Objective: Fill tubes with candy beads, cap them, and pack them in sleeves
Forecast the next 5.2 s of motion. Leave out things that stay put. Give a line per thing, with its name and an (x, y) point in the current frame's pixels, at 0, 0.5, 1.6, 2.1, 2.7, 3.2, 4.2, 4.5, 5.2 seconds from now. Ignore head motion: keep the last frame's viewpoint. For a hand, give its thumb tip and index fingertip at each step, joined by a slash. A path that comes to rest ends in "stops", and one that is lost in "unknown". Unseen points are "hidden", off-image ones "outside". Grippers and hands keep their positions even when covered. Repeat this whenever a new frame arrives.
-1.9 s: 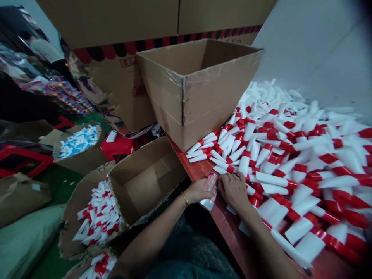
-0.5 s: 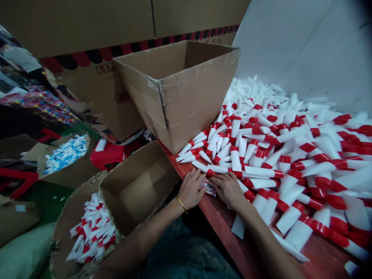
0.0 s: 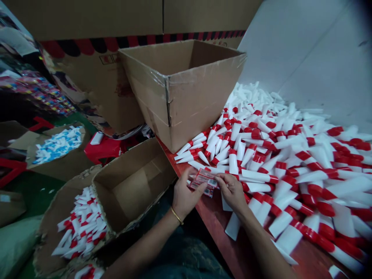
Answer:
white tube with red cap: hidden hidden hidden (208, 187) (206, 190) (202, 180) (173, 178) (139, 183) hidden
printed plastic sleeve: (203, 179) (206, 178) (185, 177) (189, 174) (191, 172) (198, 177) (173, 178) (139, 183) hidden
white tube with red cap: hidden hidden hidden hidden (224, 188) (224, 188) (224, 188) (226, 191) (233, 187)
left hand: (205, 183)/(196, 168) (211, 177)/(210, 178) (185, 172)/(187, 177) (191, 170)/(191, 173) (200, 176)/(199, 176) (203, 180)/(205, 181) (178, 171)/(179, 175) (152, 175)/(147, 173) (206, 186)/(206, 176)
right hand: (217, 177)/(213, 179) (219, 181)/(211, 179) (202, 164)/(195, 166) (205, 194)/(205, 182) (201, 192)/(203, 182) (207, 192)/(207, 200) (203, 197)/(201, 201) (224, 193)/(231, 192) (232, 191)/(235, 184)

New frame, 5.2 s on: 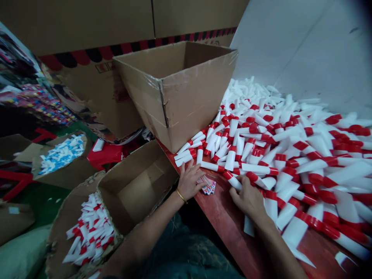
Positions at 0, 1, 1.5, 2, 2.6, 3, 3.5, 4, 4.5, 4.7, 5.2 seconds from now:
white tube with red cap: (234, 182) (229, 181) (229, 180) (230, 184) (219, 192) (207, 178) (204, 177) (197, 176) (165, 185) (155, 187) (155, 187)
printed plastic sleeve: hidden (210, 175) (206, 173) (208, 178) (203, 171) (193, 165) (203, 176) (198, 176) (165, 185) (155, 187) (155, 187)
white tube with red cap: hidden hidden hidden hidden (235, 186) (235, 186) (235, 186) (235, 186) (235, 186) (230, 188) (239, 179)
left hand: (208, 183)/(206, 173) (208, 171)/(214, 178) (212, 174)/(212, 179) (205, 168)/(206, 172) (210, 172)/(209, 172) (203, 166)/(203, 167) (207, 170)/(206, 170) (193, 170)/(195, 173) (154, 178)/(150, 177) (191, 179)/(192, 176) (208, 178)/(208, 180)
right hand: (234, 186)/(236, 179) (215, 180)/(216, 177) (214, 179)/(216, 180) (223, 182)/(221, 179) (215, 194)/(216, 184) (216, 192)/(213, 186) (214, 193)/(211, 198) unknown

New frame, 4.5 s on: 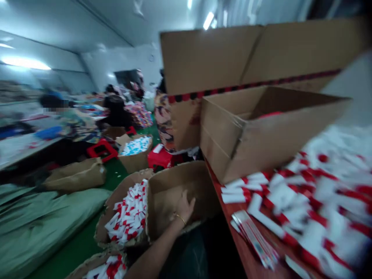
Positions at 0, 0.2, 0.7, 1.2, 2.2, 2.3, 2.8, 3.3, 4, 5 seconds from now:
white tube with red cap: (201, 212) (188, 207) stops
printed plastic sleeve: (201, 212) (188, 207) stops
white tube with red cap: (270, 225) outside outside (337, 268) outside outside outside outside outside outside
printed plastic sleeve: hidden hidden hidden (274, 238) (280, 244) (280, 244) (284, 246) (284, 243) (277, 238) (306, 257)
left hand: (200, 199)/(196, 196) (245, 227)/(246, 223) (268, 240)/(268, 243) (283, 240)/(280, 236) (288, 237)/(280, 241) (288, 238)/(280, 241) (297, 248)/(286, 251) (305, 252)/(292, 250) (311, 262)/(300, 246) outside

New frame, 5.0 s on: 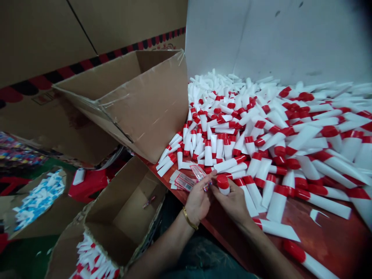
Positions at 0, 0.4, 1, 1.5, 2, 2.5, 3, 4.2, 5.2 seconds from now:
white tube with red cap: (223, 185) (233, 179) (232, 190) (223, 195) (213, 188) (202, 183) (197, 184) (137, 206) (149, 206)
printed plastic sleeve: (201, 175) (205, 176) (201, 175) (200, 177) (194, 168) (198, 179) (194, 182) (137, 206) (149, 206)
white tube with red cap: hidden hidden hidden hidden hidden hidden (225, 190) (231, 197) (217, 184)
left hand: (211, 175)/(217, 170) (211, 175)/(215, 173) (202, 173)/(202, 176) (203, 176)/(202, 176) (204, 175)/(202, 175) (203, 177)/(205, 173) (200, 178)/(202, 177) (144, 204)/(141, 208) (185, 177)/(185, 176)
right hand: (212, 184)/(211, 177) (216, 179)/(217, 179) (231, 186)/(224, 183) (221, 196)/(220, 188) (213, 192)/(213, 181) (211, 192)/(208, 189) (209, 193)/(210, 202) (231, 198)/(235, 195) (206, 182)/(208, 179)

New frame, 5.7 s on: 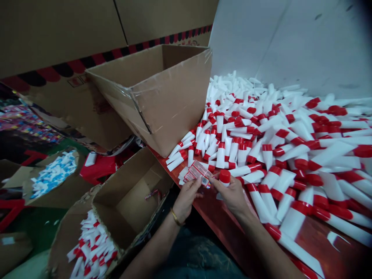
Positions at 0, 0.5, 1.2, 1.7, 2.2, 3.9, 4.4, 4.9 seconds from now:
white tube with red cap: (224, 181) (223, 189) (215, 192) (209, 181) (201, 184) (161, 196) stops
printed plastic sleeve: (201, 173) (200, 179) (200, 175) (206, 178) (200, 183) (161, 196) stops
white tube with red cap: (294, 249) (294, 249) (294, 249) (294, 249) (294, 249) (285, 210) (229, 187) (222, 179)
printed plastic sleeve: hidden hidden hidden hidden hidden hidden (193, 175) (202, 174)
left hand: (201, 177)/(207, 184) (200, 174)/(202, 179) (211, 181)/(211, 181) (215, 183)/(215, 184) (208, 180)/(207, 179) (195, 179)/(197, 176) (193, 177)/(195, 175) (199, 179)/(202, 185)
right hand: (210, 178)/(213, 179) (217, 181)/(216, 187) (212, 193)/(217, 173) (222, 197)/(216, 198) (213, 197)/(214, 206) (271, 203)/(277, 200) (216, 185)/(218, 183) (207, 178)/(208, 177)

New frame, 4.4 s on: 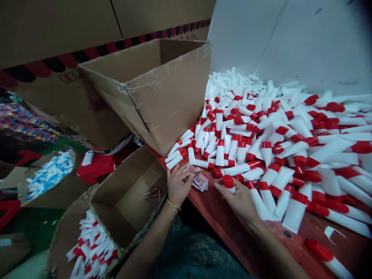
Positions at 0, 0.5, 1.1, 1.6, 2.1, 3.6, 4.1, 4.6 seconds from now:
white tube with red cap: (230, 185) (222, 177) (226, 188) (215, 193) (209, 188) hidden (153, 205) (153, 205)
printed plastic sleeve: (193, 173) (201, 172) (198, 174) (196, 174) (187, 169) hidden (153, 205) (153, 205)
white tube with red cap: (330, 260) (330, 260) (330, 260) (330, 260) (330, 260) hidden hidden (274, 221)
left hand: (193, 175)/(194, 174) (199, 177)/(202, 183) (197, 169)/(197, 172) (203, 175)/(204, 175) (201, 170)/(200, 169) unknown
right hand: (217, 183)/(218, 181) (207, 176)/(208, 175) (222, 184)/(216, 185) (212, 194)/(211, 180) (219, 194)/(216, 198) unknown

